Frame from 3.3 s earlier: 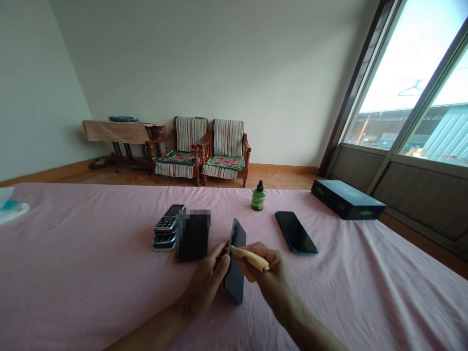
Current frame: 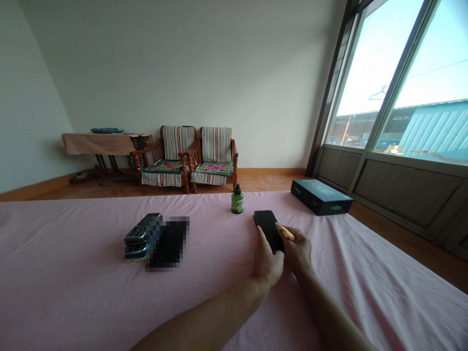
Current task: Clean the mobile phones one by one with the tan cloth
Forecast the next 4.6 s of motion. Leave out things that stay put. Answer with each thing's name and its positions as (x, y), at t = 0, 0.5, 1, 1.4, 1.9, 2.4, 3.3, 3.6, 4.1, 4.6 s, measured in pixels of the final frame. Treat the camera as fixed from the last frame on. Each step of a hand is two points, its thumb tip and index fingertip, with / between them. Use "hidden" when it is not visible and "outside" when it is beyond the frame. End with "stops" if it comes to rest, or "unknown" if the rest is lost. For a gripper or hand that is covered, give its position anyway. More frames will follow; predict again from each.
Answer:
black smartphone: (170, 243) (170, 243) (172, 240) (172, 240) (170, 238) (167, 236) (164, 235) (167, 236) (189, 245) (221, 265)
left hand: (279, 256)/(257, 228) (198, 270)/(203, 240) (180, 259)/(177, 238) (178, 255)/(174, 242) (175, 250)/(172, 244) (167, 245)/(166, 235) (163, 245)/(164, 234) (161, 249)/(165, 236) (183, 261)/(189, 248) (240, 307)/(235, 275)

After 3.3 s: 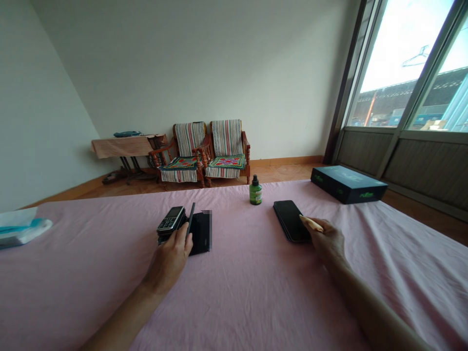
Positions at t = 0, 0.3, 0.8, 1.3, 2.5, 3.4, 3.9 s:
tan cloth: (313, 225) (313, 225) (312, 225) (312, 225) (311, 225) (302, 230) (296, 234)
black smartphone: (189, 225) (192, 226) (214, 234) (246, 253) (245, 261) stops
left hand: (189, 235)/(190, 224) (189, 238)/(191, 226) (210, 249)/(215, 237) (270, 293)/(261, 262) (204, 248)/(193, 239) (205, 252)/(194, 238) (200, 254)/(192, 239)
right hand: (306, 220)/(304, 219) (306, 222)/(304, 220) (303, 219)/(304, 219) (304, 219)/(304, 220) (302, 221)/(303, 221) (299, 230)/(293, 220) (293, 236)/(286, 226)

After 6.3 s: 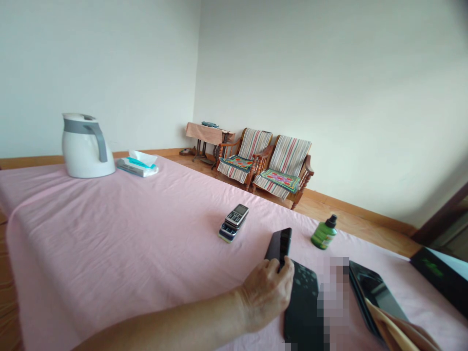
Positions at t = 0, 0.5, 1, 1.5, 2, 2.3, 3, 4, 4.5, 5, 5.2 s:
dark blue-backed smartphone: (279, 251) (280, 253) (266, 243) (260, 243) (264, 236) (267, 234) (267, 232) hidden hidden (255, 236) (254, 236)
left hand: (285, 281)/(294, 266) (288, 285)/(296, 272) (257, 258)/(269, 239) (251, 263)/(259, 240) (253, 249)/(265, 242) (259, 246)/(267, 239) (276, 249)/(268, 251) unknown

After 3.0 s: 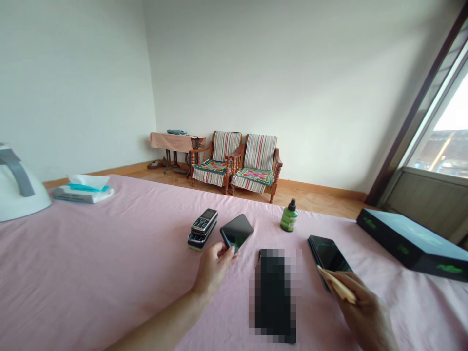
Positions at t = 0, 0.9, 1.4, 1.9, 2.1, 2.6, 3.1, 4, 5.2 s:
tan cloth: (338, 286) (339, 286) (338, 286) (339, 288) (341, 288) (303, 323) (272, 270) (266, 263) (286, 266)
dark blue-backed smartphone: (236, 232) hidden hidden (226, 238) stops
right hand: (331, 286)/(323, 275) (330, 286)/(322, 273) (330, 286)/(323, 275) (330, 285)/(323, 275) (330, 286)/(324, 275) (306, 316)/(283, 294) (275, 263)/(263, 266) (273, 261)/(260, 261) (292, 267)/(280, 266)

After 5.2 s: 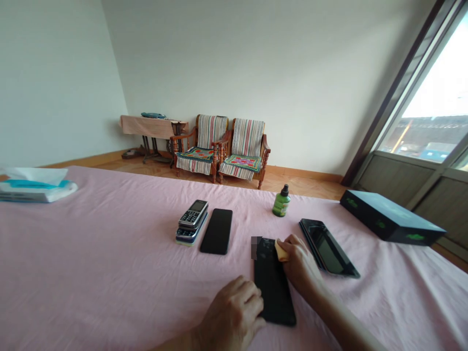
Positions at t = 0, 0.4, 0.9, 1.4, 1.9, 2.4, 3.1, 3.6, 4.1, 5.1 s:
tan cloth: (281, 252) (267, 259) (272, 259) (258, 248) (259, 248) (267, 249) (283, 288) (283, 250) (296, 300) (280, 252)
right hand: (286, 252)/(275, 252) (274, 259)/(258, 258) (279, 259)/(263, 257) (265, 245)/(251, 246) (266, 248)/(254, 251) (274, 249)/(264, 251) (290, 289)/(275, 290) (283, 248)/(272, 248) (293, 292)/(279, 293) (278, 250)/(264, 243)

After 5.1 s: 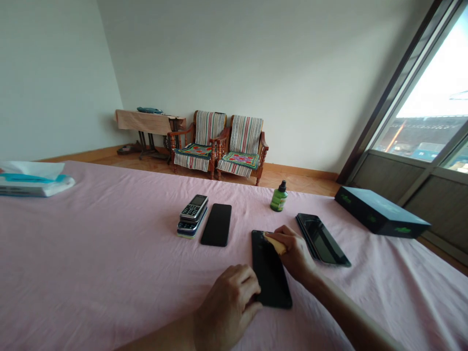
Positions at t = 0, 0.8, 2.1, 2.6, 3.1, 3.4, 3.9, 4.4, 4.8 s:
tan cloth: (276, 244) (285, 312) (272, 298) (287, 298) (277, 242) (283, 264) (302, 313) (259, 237) (261, 252)
left hand: (258, 309)/(264, 298) (255, 306)/(260, 297) (253, 304)/(254, 289) (256, 306)/(264, 282) (258, 309)/(264, 287) (257, 307)/(263, 283) (258, 309)/(263, 298) (262, 311)/(262, 316) (262, 309)/(261, 313)
right hand: (274, 242)/(262, 236) (279, 302)/(260, 291) (262, 293)/(248, 283) (280, 290)/(265, 282) (274, 241)/(265, 236) (278, 259)/(267, 253) (285, 306)/(271, 302) (266, 238)/(247, 232) (265, 250)/(244, 245)

